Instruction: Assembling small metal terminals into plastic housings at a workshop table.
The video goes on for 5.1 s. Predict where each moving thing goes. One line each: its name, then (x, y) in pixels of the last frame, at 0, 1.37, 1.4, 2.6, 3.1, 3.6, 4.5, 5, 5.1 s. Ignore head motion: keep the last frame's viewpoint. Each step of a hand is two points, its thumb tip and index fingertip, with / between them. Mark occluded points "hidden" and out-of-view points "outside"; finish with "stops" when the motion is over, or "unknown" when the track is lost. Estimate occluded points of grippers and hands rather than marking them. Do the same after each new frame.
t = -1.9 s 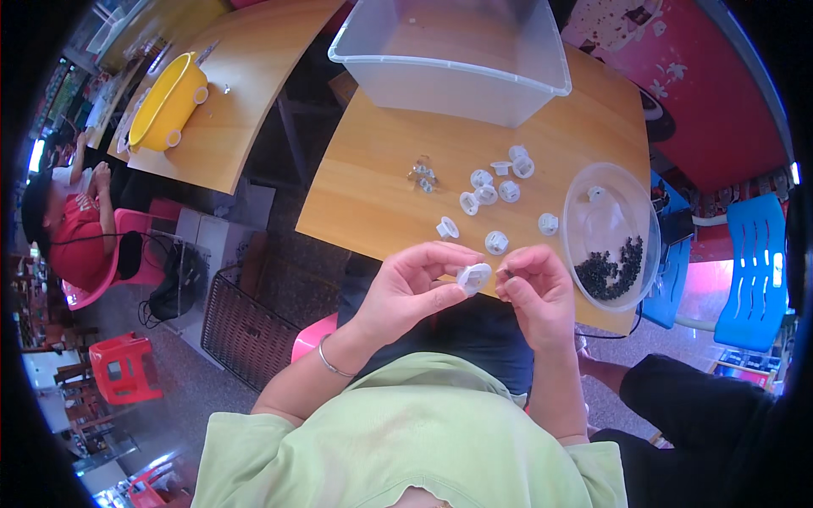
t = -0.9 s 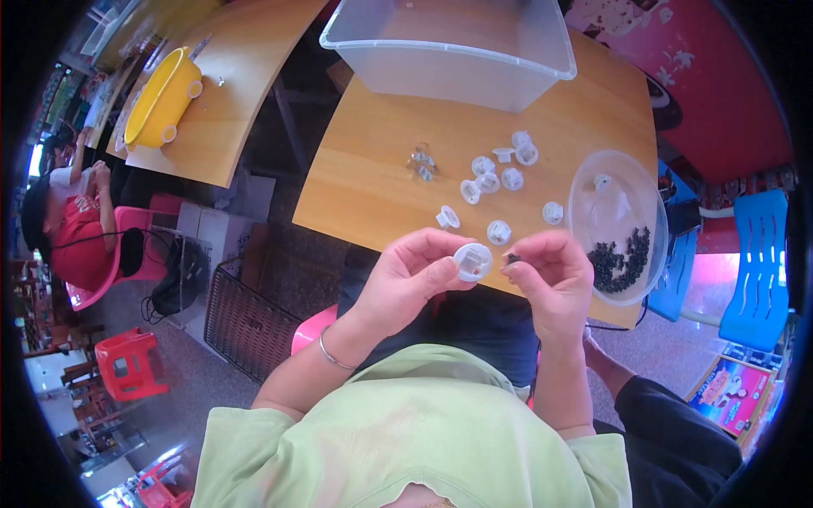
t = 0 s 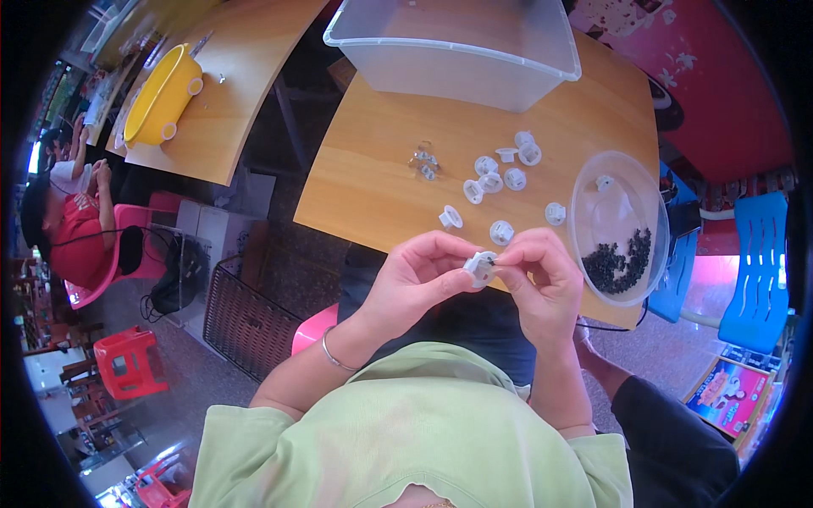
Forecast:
white round plastic housing: (479, 269) (478, 255) (479, 255) (485, 256) (603, 179) (603, 179) hidden hidden hidden
white round plastic housing: (450, 217) (450, 217) (450, 217) (450, 217) (450, 217) (461, 226) (471, 267) (468, 262) (466, 261)
left hand: (472, 273)/(479, 251) (471, 270)/(470, 259) (472, 271)/(470, 261) (471, 269)/(483, 260) (467, 221)/(472, 189) (462, 233)/(466, 221) (470, 287)/(471, 241) (460, 276)/(470, 239) (459, 273)/(467, 239)
right hand: (496, 264)/(506, 257) (485, 267)/(495, 243) (486, 268)/(496, 245) (494, 261)/(510, 251) (615, 218)/(620, 212) (602, 248)/(608, 242) (516, 267)/(527, 255) (523, 262)/(527, 245) (526, 261)/(530, 244)

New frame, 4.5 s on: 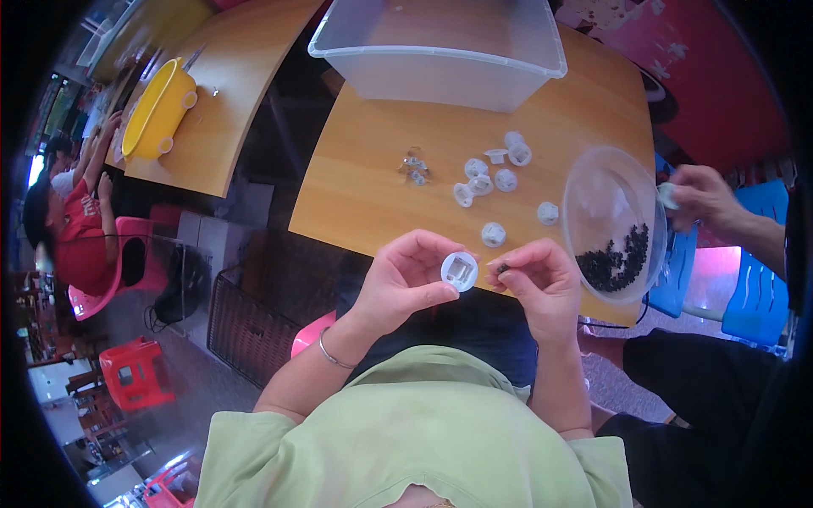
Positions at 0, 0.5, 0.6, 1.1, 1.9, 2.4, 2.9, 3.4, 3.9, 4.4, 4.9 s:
white round plastic housing: (459, 271) (455, 266) (453, 265) (458, 257) (461, 260) (458, 260) (460, 266) (460, 263) (470, 259) (550, 218) (594, 203)
small black terminal: (502, 268) (510, 259) (512, 257) (486, 259) (469, 254) (460, 265) hidden hidden hidden hidden hidden
left hand: (458, 291)/(458, 244) (448, 280)/(457, 243) (447, 277)/(454, 243) (447, 264)/(456, 237) (456, 276)/(459, 258) (450, 268)/(453, 257) (455, 275)/(448, 269) (451, 275)/(452, 267) (451, 257)/(462, 246) (458, 239)/(462, 222) (464, 206)/(475, 180)
right hand: (505, 269)/(516, 257) (512, 264)/(516, 246) (515, 262)/(519, 245) (491, 263)/(495, 250) (475, 254)/(484, 241) (465, 268)/(471, 250) (464, 271)/(481, 260) (471, 267)/(481, 255) (492, 249)/(486, 237) (569, 216)/(568, 208) (597, 247)/(602, 236)

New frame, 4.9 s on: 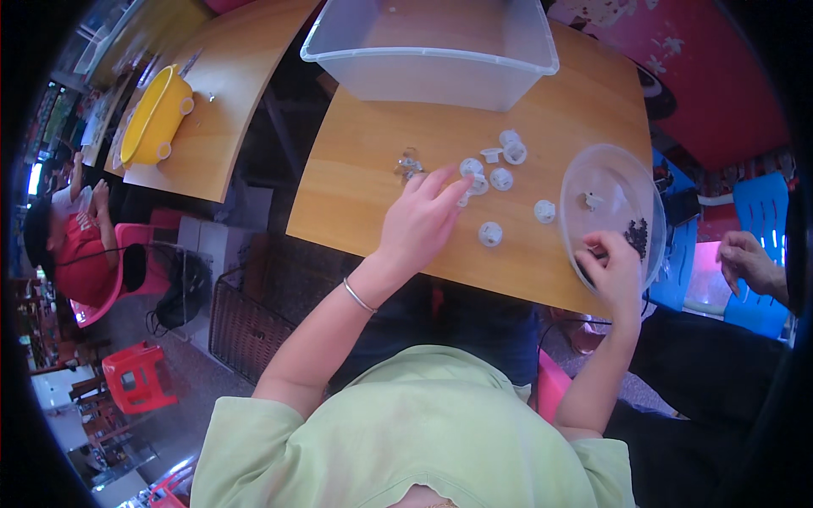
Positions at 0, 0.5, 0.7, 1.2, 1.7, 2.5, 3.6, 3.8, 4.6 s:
white round plastic housing: (461, 197) (447, 224) (440, 238) (447, 262) (451, 270) (452, 275) (458, 258) (457, 262) (472, 254)
small black terminal: hidden hidden (581, 246) (486, 257) (484, 253) (462, 267) hidden hidden hidden
left hand: (461, 206)/(471, 180) (447, 221)/(449, 209) (441, 237)/(445, 220) (434, 260)/(450, 240) (438, 267)/(457, 250) (446, 271)/(460, 256) (453, 271)/(451, 262) (458, 274)/(446, 271) (457, 268)/(462, 257)
right hand: (595, 245)/(600, 234) (597, 257)/(600, 248) (587, 249)/(590, 240) (492, 258)/(492, 236) (491, 258)/(494, 249) (471, 268)/(476, 260) (472, 268)/(479, 252) (471, 267)/(481, 257) (489, 253)/(502, 243)

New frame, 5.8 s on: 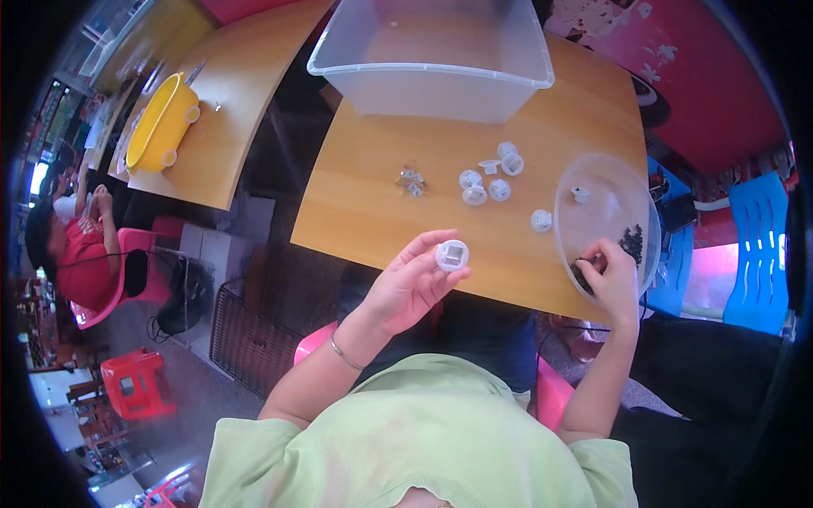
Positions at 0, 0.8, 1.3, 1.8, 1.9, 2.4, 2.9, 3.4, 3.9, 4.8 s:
white round plastic housing: (452, 255) (451, 267) (442, 268) (445, 265) (446, 266) (444, 269) (445, 272) (443, 275) (447, 268) (459, 283)
small black terminal: (581, 259) (493, 264) (497, 263) (503, 259) (504, 257) (504, 264) (501, 265) (504, 259) (508, 251) (465, 279)
left hand: (438, 249)/(456, 233) (434, 261)/(449, 244) (441, 275)/(445, 246) (443, 278)/(451, 241) (445, 279)/(453, 241) (438, 278)/(444, 246) (433, 269)/(441, 254) (423, 261)/(439, 255) (420, 255)/(445, 246) (441, 272)/(466, 258)
right hand: (590, 261)/(596, 256) (500, 264)/(500, 251) (501, 264)/(500, 251) (507, 258)/(503, 246) (508, 256)/(504, 243) (513, 260)/(507, 251) (507, 264)/(504, 254) (510, 255)/(509, 243) (513, 254)/(512, 246) (474, 277)/(477, 269)

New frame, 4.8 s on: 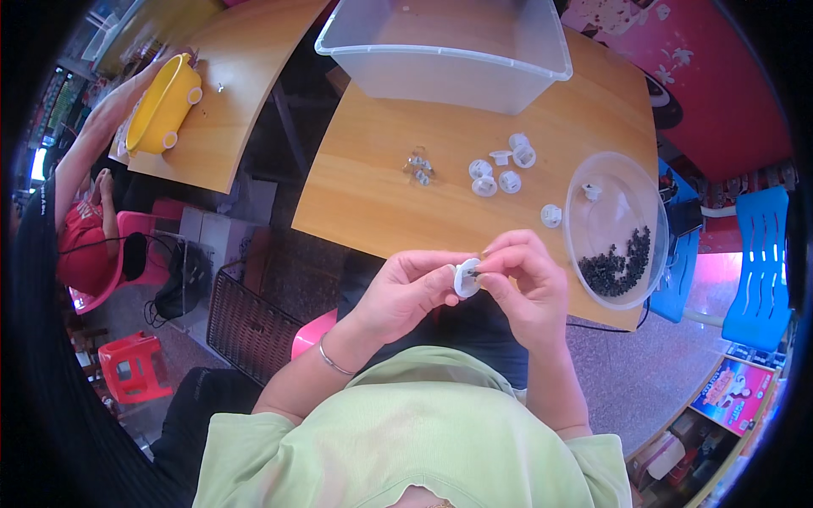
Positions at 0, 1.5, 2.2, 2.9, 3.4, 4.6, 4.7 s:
left hand: (449, 265)/(475, 252) (460, 283)/(466, 267) (461, 289)/(450, 284) (452, 293)/(445, 291) (454, 304)/(452, 299) (454, 281)/(445, 258) (453, 278)/(444, 255)
right hand: (483, 272)/(486, 263) (474, 283)/(483, 263) (468, 279)/(485, 272) (463, 295)/(479, 284) (462, 292)/(479, 286) (470, 280)/(478, 258) (472, 277)/(482, 254)

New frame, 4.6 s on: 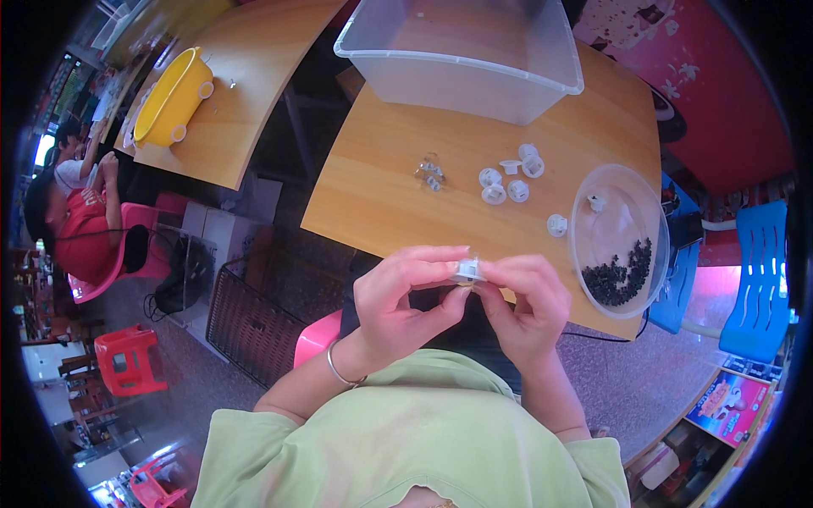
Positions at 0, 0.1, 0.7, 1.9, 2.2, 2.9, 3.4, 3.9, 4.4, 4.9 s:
white round plastic housing: (467, 271) (467, 268) (464, 265) (606, 216) (606, 216) (606, 216) hidden hidden hidden hidden
white round plastic housing: (493, 194) (493, 194) (493, 194) (494, 192) (488, 193) (458, 255) (469, 261) (466, 267) stops
small black terminal: hidden hidden hidden hidden hidden (594, 260) (541, 272) (511, 270) (507, 272) (514, 270)
left hand: (465, 284)/(458, 261) (464, 281)/(458, 258) (460, 274)/(450, 256) (494, 198)/(502, 179) (492, 206)/(490, 197) (456, 242)/(449, 242) (453, 255)/(454, 251) (451, 261)/(454, 253) (451, 262)/(454, 252) (446, 256)/(449, 253)
right hand: (480, 283)/(490, 262) (482, 281)/(493, 258) (476, 281)/(493, 264) (614, 242)/(616, 235) (591, 267)/(595, 259) (607, 260)/(606, 253) (552, 267)/(555, 257) (516, 272)/(512, 253) (510, 275)/(509, 257) (517, 273)/(522, 262)

